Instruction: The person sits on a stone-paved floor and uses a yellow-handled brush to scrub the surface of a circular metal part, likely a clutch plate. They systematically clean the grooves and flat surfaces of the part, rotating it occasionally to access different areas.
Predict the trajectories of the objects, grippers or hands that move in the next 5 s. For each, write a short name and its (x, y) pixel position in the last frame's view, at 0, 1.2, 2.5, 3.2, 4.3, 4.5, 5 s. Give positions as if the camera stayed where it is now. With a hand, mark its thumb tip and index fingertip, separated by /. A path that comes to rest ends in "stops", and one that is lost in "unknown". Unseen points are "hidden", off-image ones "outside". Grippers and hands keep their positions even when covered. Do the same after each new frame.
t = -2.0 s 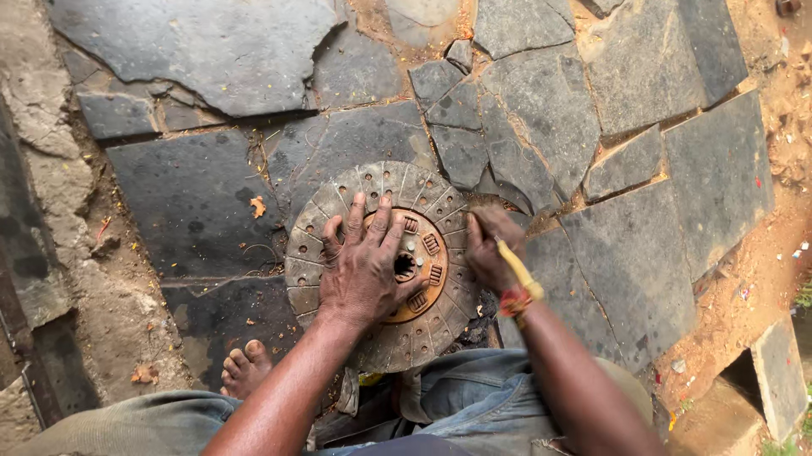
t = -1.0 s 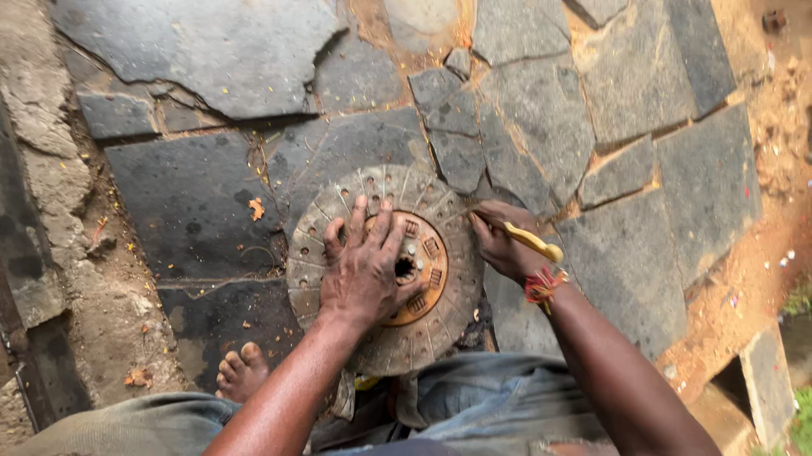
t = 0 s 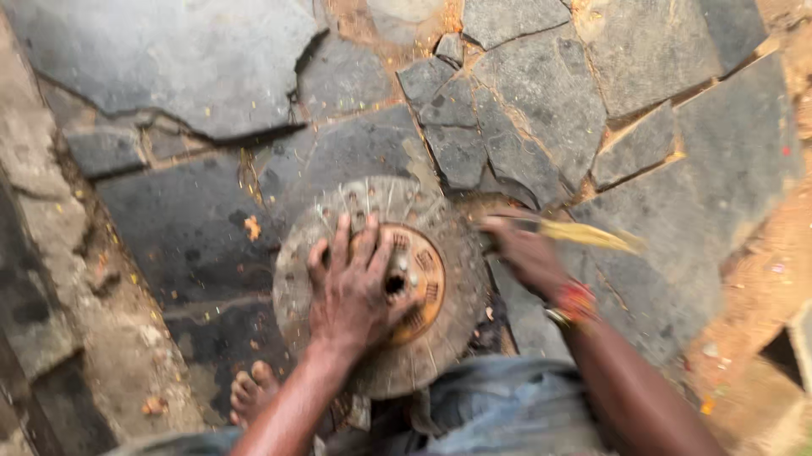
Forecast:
round metal clutch plate: (379, 285) (403, 286) (419, 278) (430, 278) (426, 282) (428, 283) (436, 283)
yellow-handled knife: (556, 229) (504, 303) (325, 275) (350, 197) (317, 146) (374, 202) (379, 226)
left hand: (420, 305)/(386, 235) (449, 344)/(426, 268) (363, 253)/(356, 261) (374, 191)/(370, 200) (358, 183)/(349, 199) (379, 195)/(374, 197) (374, 201)/(376, 200)
right hand: (502, 236)/(494, 232) (477, 308)/(479, 307) (401, 294)/(427, 209) (399, 306)/(428, 215) (394, 310)/(422, 218) (396, 313)/(422, 219) (405, 314)/(430, 219)

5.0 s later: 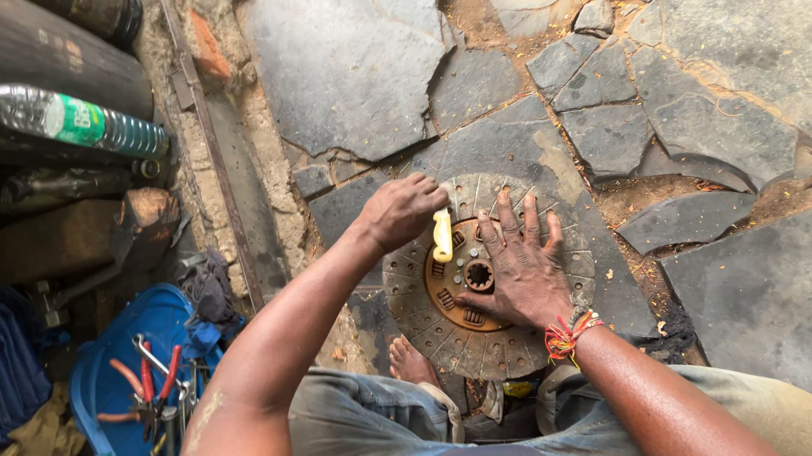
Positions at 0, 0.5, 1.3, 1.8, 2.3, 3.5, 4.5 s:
yellow-handled knife: (441, 222) (452, 175) (435, 226) (532, 185) (529, 177) (494, 159) (495, 176)
left hand: (433, 200)/(437, 199) (434, 189)/(430, 204) (467, 236)/(464, 248) (455, 195)/(437, 195) (449, 200)/(459, 193) (457, 201)/(465, 189) (460, 202)/(468, 192)
right hand: (458, 301)/(484, 211) (459, 300)/(478, 212) (473, 256)/(475, 228) (497, 233)/(498, 227) (476, 205)/(477, 200) (470, 192)/(467, 188) (475, 197)/(471, 196)

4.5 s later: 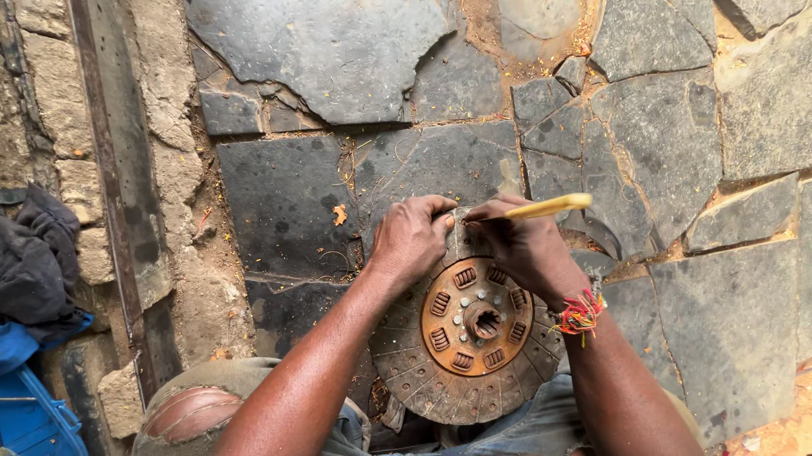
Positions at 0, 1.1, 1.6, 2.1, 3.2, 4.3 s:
round metal clutch plate: (469, 315) (468, 311) (468, 315) (468, 313) (459, 311) (479, 288)
yellow-handled knife: (518, 212) (493, 206) (538, 180) (536, 184) (505, 250) (613, 278)
left hand: (451, 217)/(454, 206) (453, 212)/(456, 202) (451, 214)/(457, 205) (454, 217)/(457, 200) (450, 211)/(456, 202) (434, 220)/(438, 201)
right hand: (481, 222)/(476, 219) (476, 222)/(472, 218) (474, 210)/(473, 208) (478, 215)/(476, 210) (468, 219)/(467, 211) (545, 259)/(536, 248)

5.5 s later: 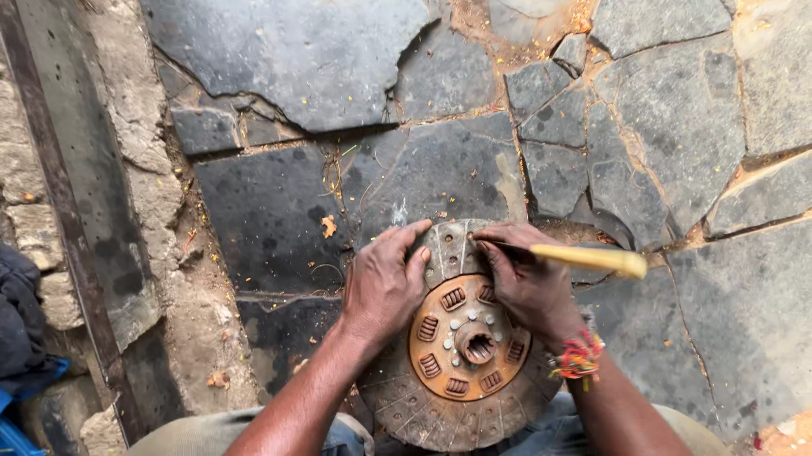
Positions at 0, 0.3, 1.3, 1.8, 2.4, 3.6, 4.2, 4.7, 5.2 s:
yellow-handled knife: (543, 252) (544, 241) (543, 237) (535, 230) (542, 241) (531, 239) (526, 214) (521, 250) (519, 231)

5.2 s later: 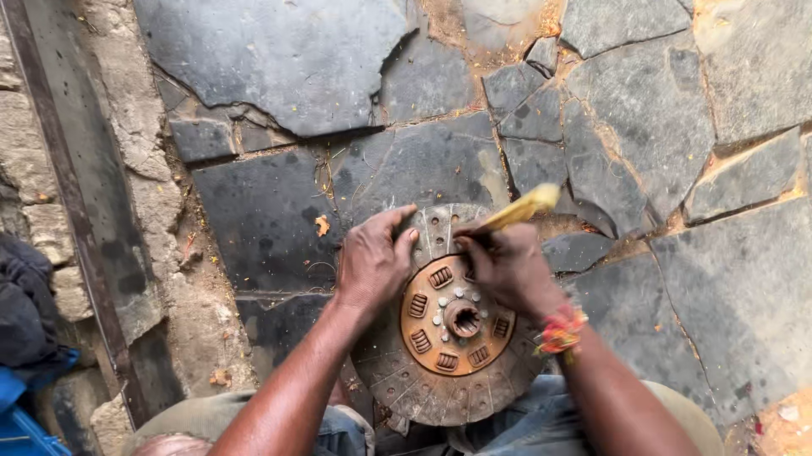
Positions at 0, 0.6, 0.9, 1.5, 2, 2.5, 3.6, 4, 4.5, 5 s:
round metal clutch plate: (453, 315) (452, 312) (454, 318) (455, 311) (451, 317) (452, 315) (460, 306) (449, 296) (455, 296) (455, 299)
yellow-handled knife: (501, 219) (507, 238) (508, 235) (510, 225) (495, 230) (502, 226) (428, 179) (389, 184) (408, 203) (421, 216)
left hand: (412, 232)/(410, 209) (409, 233)/(407, 212) (407, 233)/(405, 212) (410, 231)/(408, 209) (408, 233)/(406, 210) (407, 230)/(406, 207) (443, 212)/(432, 215) (430, 196)/(428, 209) (438, 216)/(440, 217) (445, 218)/(445, 225)
right hand: (464, 238)/(458, 230) (467, 242)/(462, 233) (462, 240)/(460, 231) (468, 239)/(461, 230) (459, 238)/(454, 233) (451, 239)/(447, 232) (464, 240)/(470, 215) (470, 247)/(516, 197) stops

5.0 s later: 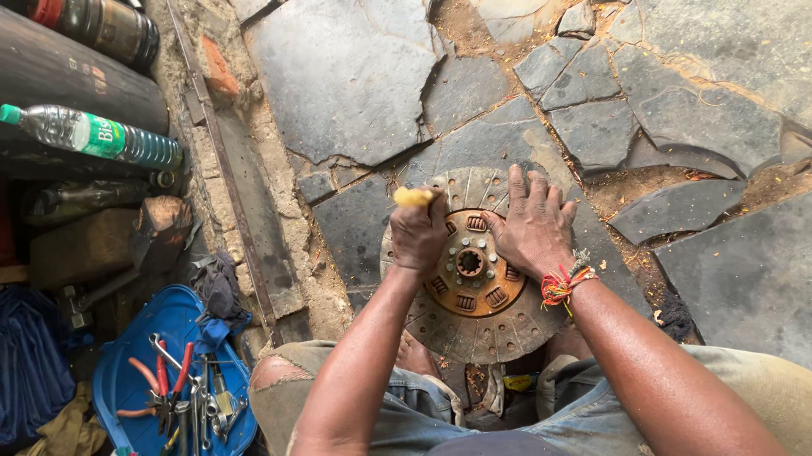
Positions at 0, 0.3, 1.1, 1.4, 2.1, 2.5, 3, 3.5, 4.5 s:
round metal clutch plate: (476, 265) (474, 265) (477, 268) (479, 266) (485, 265) (471, 262) (447, 268) (458, 266) (464, 267)
yellow-handled knife: (419, 198) (412, 222) (395, 175) (421, 179) (419, 199) (386, 227) (460, 149) (429, 177) (451, 188)
left hand: (441, 196)/(443, 202) (435, 216)/(435, 211) (437, 194)/(437, 203) (424, 200)/(421, 204) (437, 215)/(434, 224) (421, 232)/(423, 242) (402, 214)/(375, 197) (416, 222)/(407, 214) (419, 218)/(411, 209)
right hand: (485, 218)/(518, 168) (481, 219)/(515, 168) (483, 220)/(515, 170) (484, 220)/(516, 168) (492, 219)/(524, 165) (431, 261)/(424, 229) (434, 187)/(438, 183) (426, 194)/(425, 203) (427, 203)/(427, 205)

